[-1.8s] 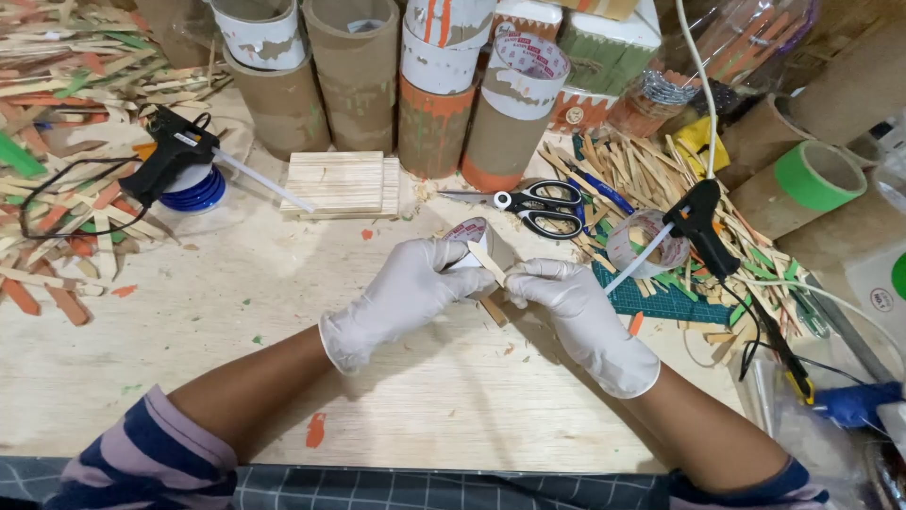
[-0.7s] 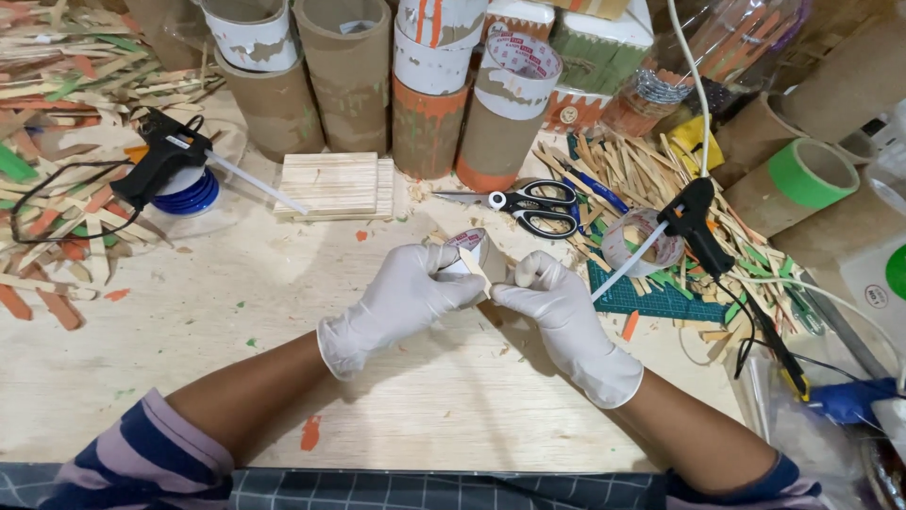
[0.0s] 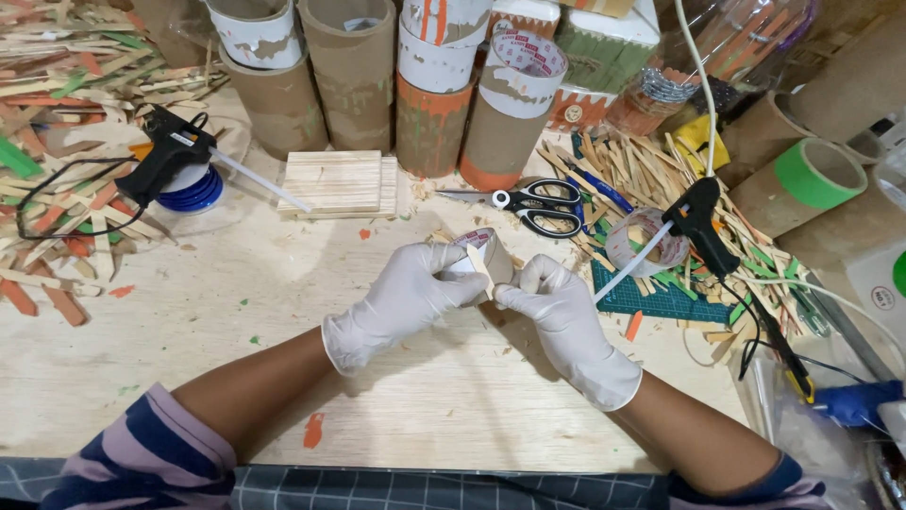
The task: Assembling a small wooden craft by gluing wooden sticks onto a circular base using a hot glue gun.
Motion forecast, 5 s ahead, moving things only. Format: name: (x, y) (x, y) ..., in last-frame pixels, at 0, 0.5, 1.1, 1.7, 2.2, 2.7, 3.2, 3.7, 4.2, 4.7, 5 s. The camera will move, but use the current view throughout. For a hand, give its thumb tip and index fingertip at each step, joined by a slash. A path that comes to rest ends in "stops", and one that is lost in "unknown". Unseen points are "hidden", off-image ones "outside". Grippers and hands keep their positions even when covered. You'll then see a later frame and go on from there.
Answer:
cardboard tape ring (craft base): (481, 256) (478, 254) (480, 258) (480, 259) (451, 237) (445, 248) (425, 228) (413, 240) stops
pale pointed wooden stick: (480, 268) (479, 267) (481, 272) (479, 273) (456, 266) (449, 283) hidden hidden hidden (415, 279) (414, 280)
small pile of cut wooden sticks: hidden hidden hidden hidden (493, 278) (493, 278) (469, 262) (463, 255) (473, 246) stops
left hand: (485, 290)/(486, 276) (481, 287)/(475, 274) (483, 294)/(478, 286) (481, 294)/(476, 289) (445, 285)/(455, 254) (435, 297)/(444, 279) (422, 290)/(422, 281) (420, 282)/(407, 280) (426, 276)/(419, 278) (422, 310)/(421, 275) (414, 311)/(430, 266)
right hand: (496, 293)/(527, 299) (497, 295)/(528, 301) (492, 301)/(529, 309) (484, 299)/(528, 309) (511, 262)/(530, 262) (496, 280)/(500, 254) (477, 309)/(472, 272) (464, 334)/(446, 278) (468, 326)/(452, 268) (468, 327)/(451, 268) (486, 300)/(479, 260)

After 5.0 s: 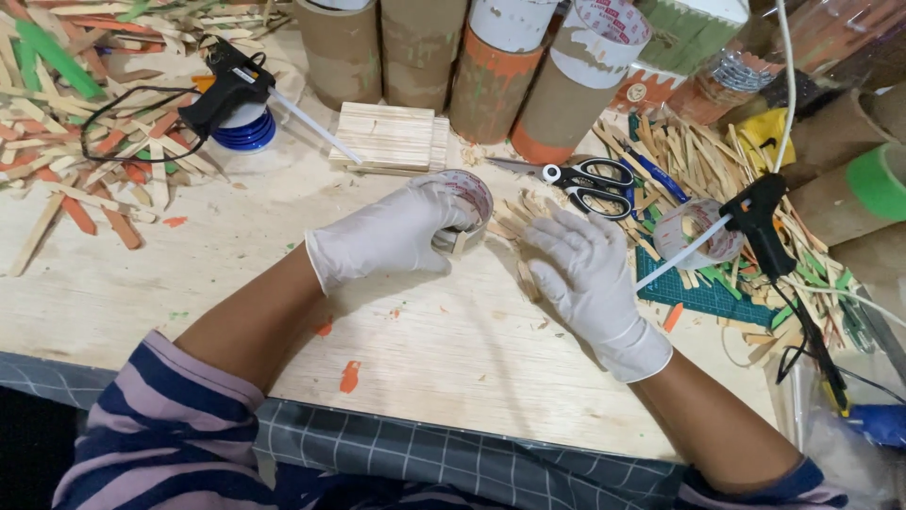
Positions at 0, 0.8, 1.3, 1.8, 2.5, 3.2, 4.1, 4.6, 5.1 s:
tan pointed wooden stick: hidden (528, 278) (541, 253) (533, 252) (538, 271) (531, 252) (525, 241) stops
black hot glue gun with white cord: (759, 220) (759, 220) (759, 220) (759, 220) (764, 207) (809, 138) (614, 252) (605, 255) (603, 257)
left hand: (456, 275)/(476, 232) (483, 236)/(480, 248) (528, 264)/(505, 256) (523, 274)/(520, 256) (522, 281)/(524, 269) (518, 275)/(516, 258) stops
right hand: (528, 272)/(525, 232) (529, 305)/(546, 300) (546, 278)/(545, 276) (545, 275)/(543, 272) (733, 250)/(773, 212) (801, 194)/(793, 157) (611, 283)/(617, 302) (603, 281)/(610, 298) (604, 287)/(602, 282)

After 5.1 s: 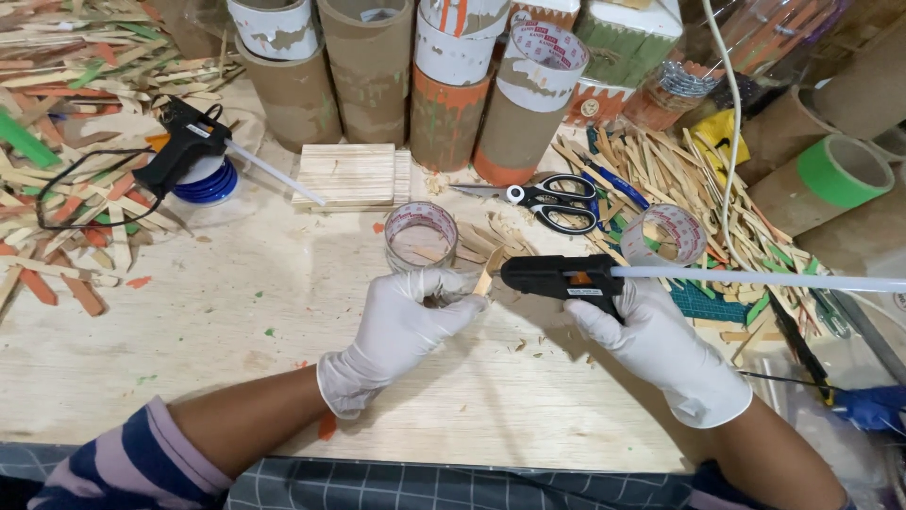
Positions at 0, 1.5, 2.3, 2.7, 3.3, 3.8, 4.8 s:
cardboard tape ring (craft base): (420, 237) (420, 237) (420, 237) (420, 237) (426, 237) (473, 276) (480, 288)
pale pointed wooden stick: hidden hidden (430, 273) (429, 273) (428, 272) (482, 297) (495, 310)
tan pointed wooden stick: (488, 272) (482, 261) (524, 341) (551, 301) (541, 278) (534, 290) (508, 308)
black hot glue gun with white cord: (566, 278) (681, 214) (685, 228) stops
left hand: (484, 303)/(481, 287) (477, 287)/(474, 271) (525, 362)/(514, 354) (502, 314)/(493, 301) (415, 295)/(420, 263) (485, 331)/(476, 314) (506, 330)/(490, 340)
right hand: (573, 306)/(571, 300) (697, 243)/(705, 205) (515, 364)/(516, 342) (535, 319)/(540, 310) (560, 281)/(557, 278) (542, 306)/(545, 291) (518, 326)/(524, 308)

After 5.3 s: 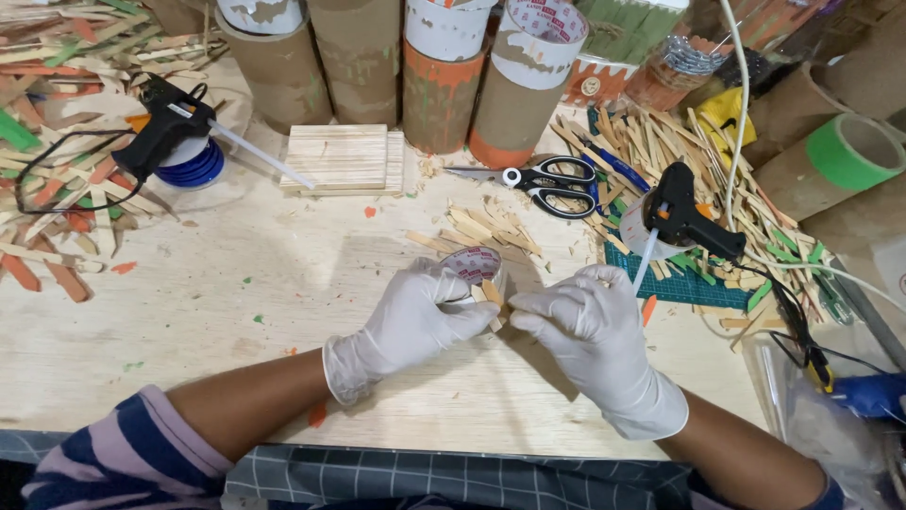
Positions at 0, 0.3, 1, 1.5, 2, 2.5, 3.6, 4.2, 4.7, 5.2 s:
cardboard tape ring (craft base): (473, 276) (472, 277) (474, 277) (478, 280) (475, 283) (411, 220) (399, 213) (391, 217) stops
pale pointed wooden stick: (486, 306) (481, 302) (484, 306) (483, 301) (479, 311) (407, 255) hidden hidden hidden hidden
tan pointed wooden stick: (493, 295) (490, 296) (491, 295) (498, 301) (492, 309) (416, 255) hidden hidden hidden hidden
black hot glue gun with white cord: (684, 213) (684, 213) (684, 213) (684, 213) (684, 213) (684, 213) (674, 210) (673, 204) (698, 164) (588, 257)
left hand: (491, 313)/(463, 330) (486, 313)/(461, 329) (490, 310)/(464, 326) (490, 313)/(470, 326) (495, 334)/(484, 321) (402, 267)/(409, 248) (428, 262)/(436, 223) (425, 246)/(435, 235) (470, 253)/(475, 240) (472, 275)/(469, 255)
right hand: (510, 316)/(515, 305) (507, 316)/(498, 302) (508, 316)/(502, 313) (526, 292)/(525, 294) (515, 315)/(521, 307) (549, 270)/(555, 280) (670, 254)/(743, 229) (703, 233)/(702, 191) (714, 194)/(702, 152) (600, 289)/(611, 315)

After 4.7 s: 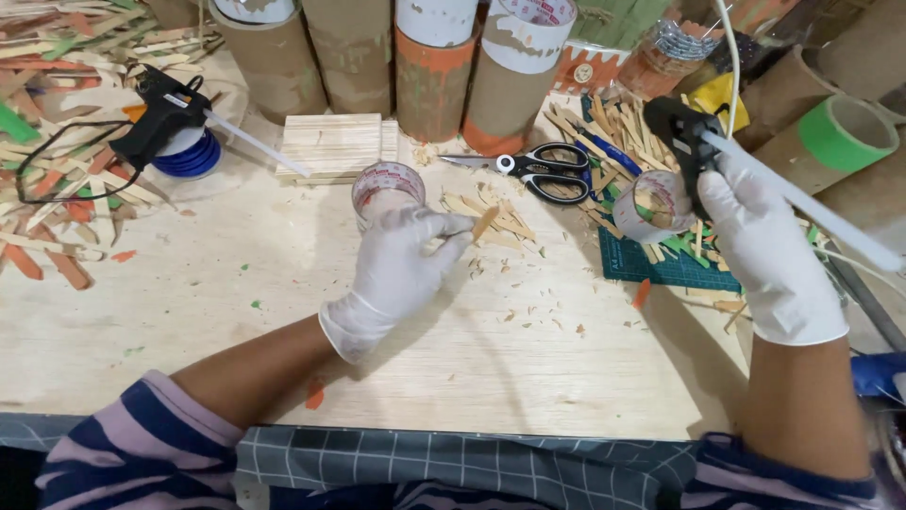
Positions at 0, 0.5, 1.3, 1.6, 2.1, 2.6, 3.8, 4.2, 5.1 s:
tan pointed wooden stick: (484, 222) (480, 231) (487, 245) (487, 247) (485, 248) (482, 253) (480, 257) (524, 329) (553, 266)
black hot glue gun with white cord: (687, 142) (578, 232) (557, 255) (556, 256) (556, 255) (548, 263) (663, 186) stops
left hand: (465, 236)/(470, 224) (467, 256)/(464, 237) (478, 270)/(474, 250) (476, 276)/(474, 259) (477, 276)/(475, 256) (474, 274)/(473, 254) (470, 267)/(479, 261) (515, 320)/(517, 313) (348, 242)/(378, 204)
right hand: (704, 172)/(692, 133) (593, 269)/(604, 294) (565, 280)/(573, 292) (559, 281)/(562, 287) (559, 293)/(573, 304) (545, 290)/(553, 273) (623, 211)/(615, 197) (504, 332)/(499, 313) (560, 281)/(557, 281)

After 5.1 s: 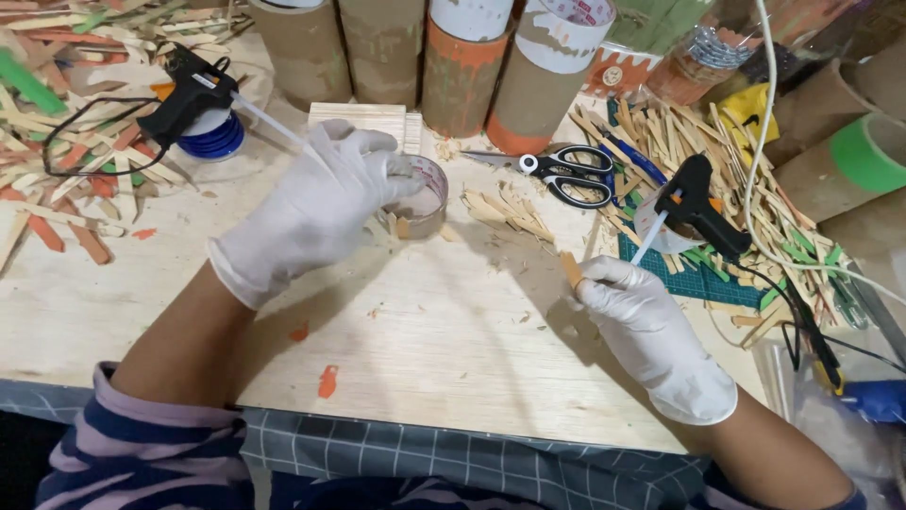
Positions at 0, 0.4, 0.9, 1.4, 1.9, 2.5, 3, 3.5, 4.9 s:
cardboard tape ring (craft base): (415, 195) (476, 222) (511, 261) (509, 270) (511, 269) (509, 273) (513, 274) (514, 274) (514, 263)
pale pointed wooden stick: (392, 224) (457, 252) (493, 289) (495, 299) hidden hidden hidden hidden (509, 304)
tan pointed wooden stick: (402, 227) (467, 251) (506, 286) (511, 296) (509, 291) (503, 294) (503, 297) (503, 297) (521, 303)
tan pointed wooden stick: (571, 269) (561, 271) (525, 284) (519, 289) (519, 289) (514, 295) (513, 297) (514, 298) (528, 294)
left hand: (364, 233)/(397, 196) (476, 275)/(466, 240) (523, 309)/(516, 272) (527, 316)/(523, 282) (531, 302)/(529, 283) (518, 306)/(515, 290) (519, 310)/(518, 292) (523, 317)/(521, 297) (498, 311)/(504, 288)
right hand: (576, 284)/(574, 285) (567, 289)/(569, 288) (535, 303)/(544, 297) (527, 306)/(536, 301) (524, 310)/(535, 304) (528, 309)/(545, 304) (521, 317)/(557, 314) (523, 318)/(580, 311) (533, 302)/(580, 303)

